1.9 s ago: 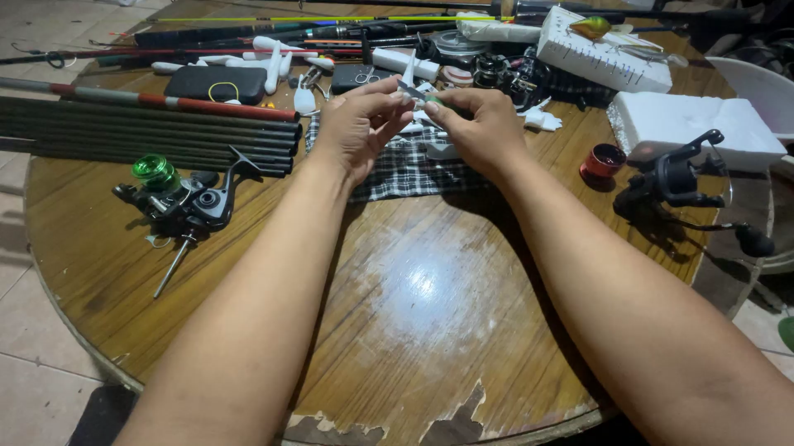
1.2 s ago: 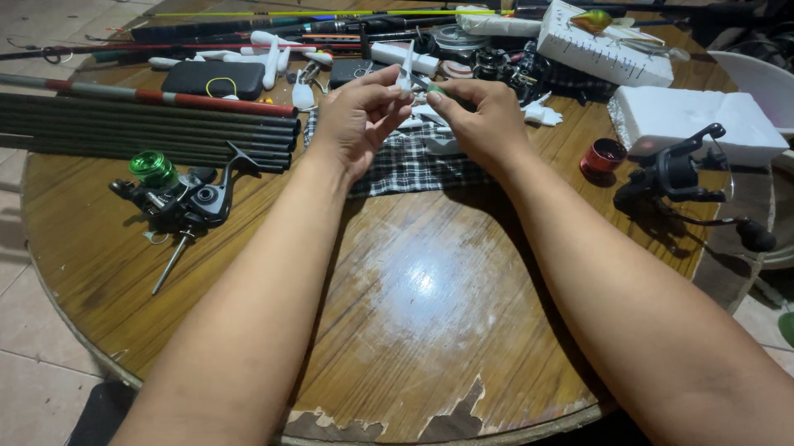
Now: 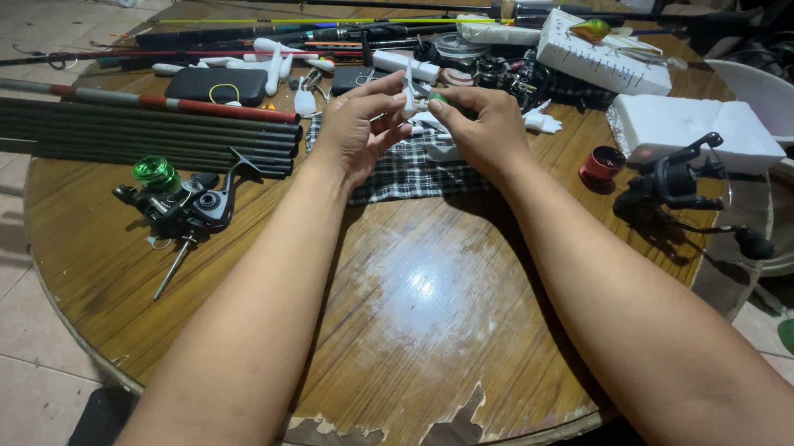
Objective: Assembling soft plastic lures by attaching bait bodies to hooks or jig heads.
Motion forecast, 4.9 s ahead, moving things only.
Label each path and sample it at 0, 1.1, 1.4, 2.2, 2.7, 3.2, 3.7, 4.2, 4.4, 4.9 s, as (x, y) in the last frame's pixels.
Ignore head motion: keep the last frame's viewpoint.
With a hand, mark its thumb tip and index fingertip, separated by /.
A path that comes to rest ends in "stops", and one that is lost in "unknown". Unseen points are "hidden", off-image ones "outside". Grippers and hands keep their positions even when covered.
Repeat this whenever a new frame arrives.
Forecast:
white tapered foam piece: (408, 93) (404, 96) (415, 102) (416, 109) (412, 108) (402, 95) (400, 82) stops
green-handled craft knife: (435, 97) (436, 90) (437, 89) (441, 93) (442, 94) (446, 84) (428, 101) stops
left hand: (397, 97)/(402, 76) (396, 93)/(403, 68) (409, 100)/(412, 83) (409, 108)/(413, 86) (404, 106)/(410, 83) (391, 98)/(396, 74) stops
right hand: (435, 107)/(437, 96) (435, 101)/(439, 90) (436, 99)/(439, 88) (441, 102)/(441, 90) (441, 104)/(441, 91) (443, 93)/(447, 79) (430, 107)/(428, 106) stops

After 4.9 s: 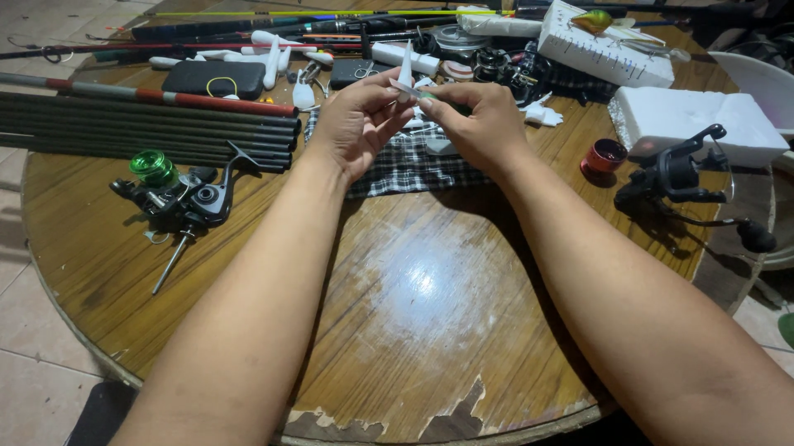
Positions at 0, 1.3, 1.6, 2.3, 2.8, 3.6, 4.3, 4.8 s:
green-handled craft knife: (426, 95) (423, 98) (424, 97) (427, 92) (429, 94) (432, 87) (437, 83) (431, 87)
right hand: (427, 104)/(427, 98) (421, 105)/(422, 97) (423, 104)/(422, 95) (425, 100)/(424, 91) (426, 102)/(427, 93) (429, 97)/(432, 83) (437, 94)/(440, 77) (429, 98)/(432, 83)

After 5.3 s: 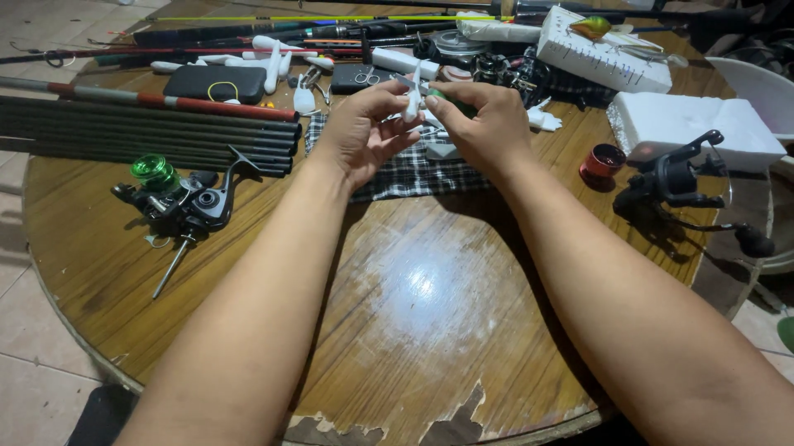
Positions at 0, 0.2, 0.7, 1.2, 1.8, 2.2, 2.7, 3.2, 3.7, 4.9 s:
white tapered foam piece: (413, 97) (408, 97) (411, 102) (406, 102) (401, 105) (398, 107) (398, 107) (393, 100) (394, 92) (406, 78)
green-handled craft knife: (434, 92) (439, 94) (433, 92) (433, 90) (434, 90) (437, 93) (437, 93) (445, 86) (450, 81) (433, 101)
left hand: (399, 100)/(415, 83) (394, 100)/(408, 80) (400, 93)/(412, 85) (398, 93)/(415, 81) (395, 89)/(409, 78) (391, 93)/(407, 76) (392, 93)/(406, 78) (387, 89)/(405, 68) (384, 80)/(398, 68) (387, 94)/(403, 75)
right hand: (433, 102)/(436, 87) (436, 102)/(438, 90) (430, 102)/(433, 86) (432, 97)/(435, 83) (433, 100)/(436, 84) (434, 102)/(437, 87) (436, 101)/(438, 86) (445, 94)/(447, 80) (449, 100)/(450, 73) (430, 106)/(435, 114)

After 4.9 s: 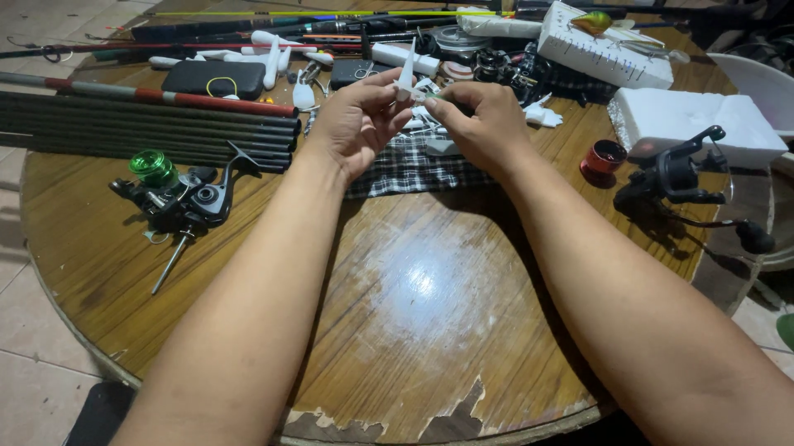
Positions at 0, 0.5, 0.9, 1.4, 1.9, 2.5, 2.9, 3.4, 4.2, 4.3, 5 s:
white tapered foam piece: (406, 74) (410, 78) (407, 77) (405, 73) (407, 75) (414, 85) (410, 94) (405, 90) (408, 102) stops
left hand: (387, 90)/(403, 71) (391, 97)/(405, 79) (388, 93)/(401, 77) (387, 85)/(404, 72) (388, 87)/(402, 74) (397, 96)/(408, 83) (396, 100)/(410, 81) (392, 93)/(407, 76) (400, 99)/(412, 84) (399, 99)/(411, 86) (398, 101)/(413, 80)
right hand: (431, 103)/(435, 111) (429, 107)/(433, 110) (429, 105)/(433, 104) (431, 98)/(437, 96) stops

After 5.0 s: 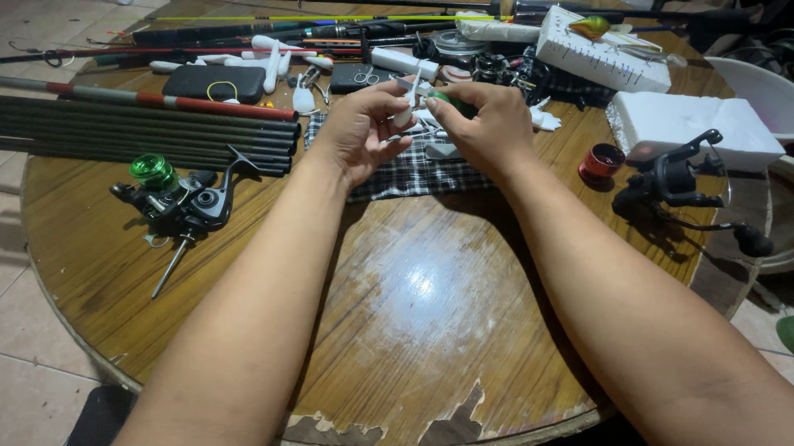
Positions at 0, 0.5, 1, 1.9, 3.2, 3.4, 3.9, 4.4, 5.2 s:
white tapered foam piece: (407, 103) (399, 100) (393, 99) (390, 109) (398, 104) (397, 106) (396, 113) stops
left hand: (398, 101)/(413, 80) (390, 99)/(411, 74) (384, 94)/(409, 68) (383, 100)/(410, 76) (398, 86)/(411, 73) (398, 84)/(412, 77) (400, 93)/(410, 85) (404, 96)/(412, 89) (396, 91)/(409, 87)
right hand: (434, 102)/(439, 97) (436, 97)/(440, 95) (437, 96)/(443, 93) (436, 105)/(439, 96) (440, 85)/(444, 121) (440, 87)/(441, 118) (438, 97)/(444, 128) (436, 97)/(437, 122) (444, 92)/(441, 98)

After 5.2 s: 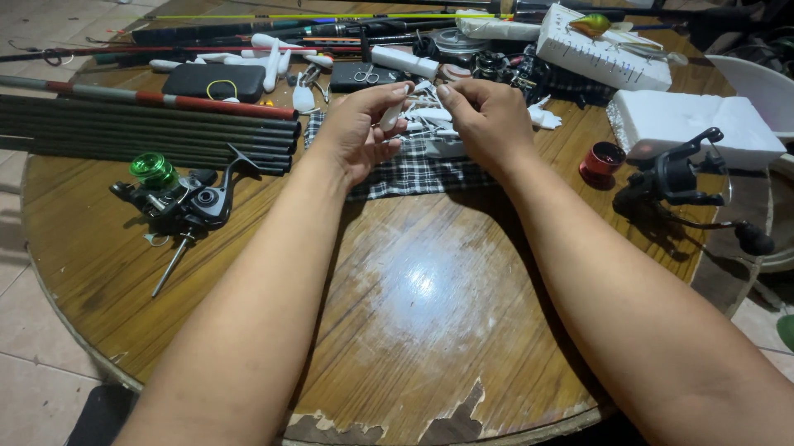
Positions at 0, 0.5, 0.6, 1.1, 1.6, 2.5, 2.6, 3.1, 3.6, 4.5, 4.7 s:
white tapered foam piece: (392, 111) (391, 113) (390, 114) (397, 102) (395, 87) (401, 74) (398, 68) (394, 66) (399, 73) stops
green-handled craft knife: (444, 87) (442, 99) (446, 100) (458, 96) (449, 89) (440, 92) (438, 94) (430, 95) (431, 98) (433, 91) (435, 89)
left hand: (395, 90)/(409, 85) (392, 93)/(400, 88) (389, 92)/(396, 90) (402, 114)/(390, 93) (402, 106)/(387, 86) (386, 89)/(399, 74) (384, 87)/(397, 71) (382, 86)/(391, 66) (385, 88)/(400, 72) stops
right hand: (444, 90)/(441, 97) (448, 109)/(446, 97) (450, 114)/(447, 97) (464, 112)/(461, 96) (456, 95)/(457, 117) (438, 100)/(443, 105) (435, 104)/(442, 103) (434, 104)/(440, 100) (434, 107)/(439, 99) (434, 100)/(441, 92) (439, 99)/(445, 89)

